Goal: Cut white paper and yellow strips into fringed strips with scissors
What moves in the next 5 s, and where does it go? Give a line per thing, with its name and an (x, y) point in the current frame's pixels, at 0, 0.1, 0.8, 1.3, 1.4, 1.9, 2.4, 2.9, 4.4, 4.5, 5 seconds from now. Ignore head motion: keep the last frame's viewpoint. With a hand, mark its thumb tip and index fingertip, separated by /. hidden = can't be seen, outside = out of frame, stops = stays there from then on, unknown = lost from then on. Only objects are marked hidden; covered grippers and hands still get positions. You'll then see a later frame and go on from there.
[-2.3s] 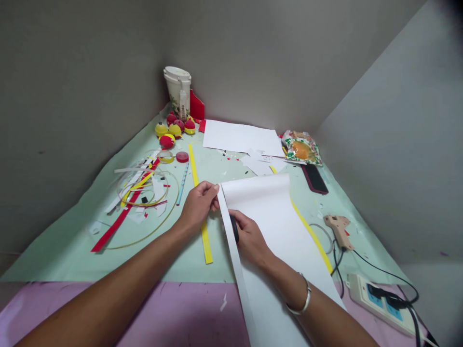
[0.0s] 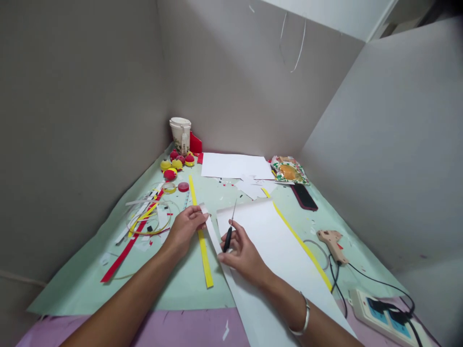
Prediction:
black-handled scissors: (231, 226) (230, 225) (232, 224) (232, 225) (233, 224) (235, 222) (236, 222) (239, 221) (237, 250) (237, 250) (233, 253)
yellow corrugated strip with white back: (221, 256) (220, 255) (220, 251) (219, 248) (218, 244) (215, 233) (193, 212) (213, 218) (202, 201) (205, 199) (207, 200)
left hand: (212, 213)/(206, 209) (211, 212)/(206, 209) (213, 212)/(213, 215) (194, 201)/(197, 203) (196, 201)/(200, 202) (207, 210)/(208, 209) (185, 197)/(187, 196) (225, 227)/(222, 230) (219, 226)/(217, 220) stops
right hand: (219, 256)/(229, 221) (218, 257)/(228, 221) (219, 255)/(230, 221) (220, 255)/(230, 222) (221, 253)/(231, 222) (223, 251)/(233, 220) (225, 250)/(233, 219) (227, 246)/(236, 217) (237, 269)/(231, 250) (237, 269)/(231, 251) (239, 272)/(230, 254)

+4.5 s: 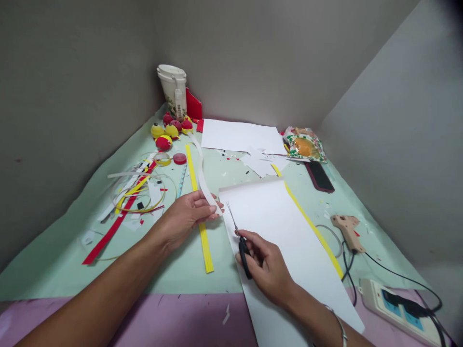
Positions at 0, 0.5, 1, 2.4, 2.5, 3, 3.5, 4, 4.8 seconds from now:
black-handled scissors: (239, 235) (235, 238) (234, 238) (241, 232) (243, 226) (251, 219) (240, 222) (240, 229) (237, 227)
yellow corrugated strip with white back: (201, 175) (204, 177) (207, 178) (207, 177) (207, 177) (215, 180) (227, 234) (226, 245) (226, 247)
left hand: (219, 209)/(218, 199) (219, 207)/(218, 201) (219, 207)/(218, 201) (221, 204)/(217, 205) (221, 203)/(218, 205) (227, 225)/(231, 217) (250, 287)/(251, 288) (246, 300)/(244, 295) (240, 283)/(234, 275)
right hand: (239, 256)/(233, 236) (241, 259)/(231, 238) (240, 259)/(230, 237) (241, 251)/(236, 231) (244, 248)/(240, 225) (247, 244)/(247, 215) (232, 253)/(239, 216) (231, 264)/(235, 225) (234, 260)/(235, 224)

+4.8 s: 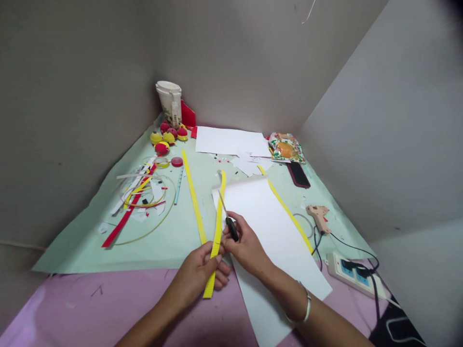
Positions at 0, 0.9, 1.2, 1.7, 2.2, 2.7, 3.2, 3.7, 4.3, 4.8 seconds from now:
black-handled scissors: (227, 216) (227, 224) (225, 226) (226, 225) (228, 220) (229, 218) (234, 216) (244, 213) (228, 222) (248, 216)
yellow corrugated strip with white back: (218, 231) (223, 220) (218, 216) (213, 207) (211, 192) (205, 197) (212, 190) (213, 189) (211, 201) (223, 191)
left hand: (229, 254)/(226, 253) (222, 247)/(224, 236) (225, 249)/(230, 234) (221, 247)/(229, 237) (222, 243)/(227, 231) (224, 245)/(234, 235) (228, 236)/(233, 229) (228, 232)/(228, 226) (225, 243)/(237, 236) (228, 227)/(228, 223)
right hand: (225, 241)/(226, 214) (226, 239)/(228, 216) (225, 241)/(223, 224) (226, 241)/(224, 223) (227, 237)/(226, 219) (232, 239)/(230, 216) (231, 236)/(235, 215) (241, 231)/(244, 212) (234, 241)/(233, 214) (244, 235)/(246, 217)

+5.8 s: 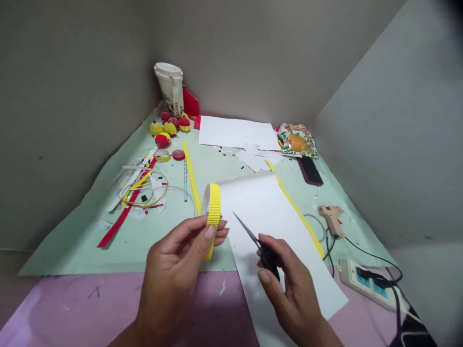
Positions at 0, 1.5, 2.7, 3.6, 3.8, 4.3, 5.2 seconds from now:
black-handled scissors: (259, 244) (248, 237) stops
yellow corrugated strip with white back: (214, 197) (227, 202) (229, 203) stops
left hand: (218, 225)/(217, 220) (226, 223)/(223, 220) (227, 222)/(224, 222) stops
right hand: (263, 271)/(260, 239) (263, 257)/(254, 235) (272, 251)/(256, 234) (265, 252)/(252, 232) (263, 251)/(251, 233) (265, 252)/(253, 233) (267, 251)/(254, 234)

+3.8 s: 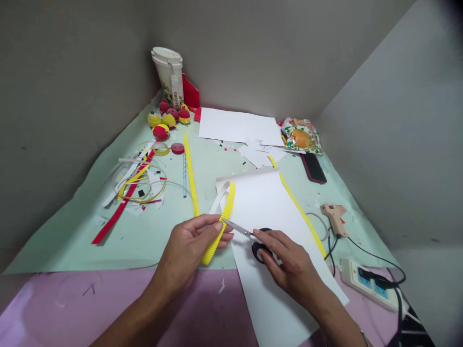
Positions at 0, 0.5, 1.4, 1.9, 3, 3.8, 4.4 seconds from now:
black-handled scissors: (250, 234) (252, 234) (252, 235) (250, 239) (253, 249) (251, 252) (248, 244)
yellow corrugated strip with white back: (230, 200) (232, 201) (232, 202) (231, 202) (240, 206) (241, 209) (236, 206)
left hand: (227, 222)/(224, 220) (229, 222)/(226, 220) (229, 223)/(227, 222) (228, 223)/(227, 222) (232, 226)/(231, 224) (233, 228)/(232, 228) (232, 227)/(229, 223)
right hand: (264, 251)/(252, 232) (266, 251)/(254, 232) (268, 251)/(255, 232) (263, 255)/(251, 236) (261, 264)/(249, 248) (271, 271)/(250, 260) (263, 268)/(252, 243)

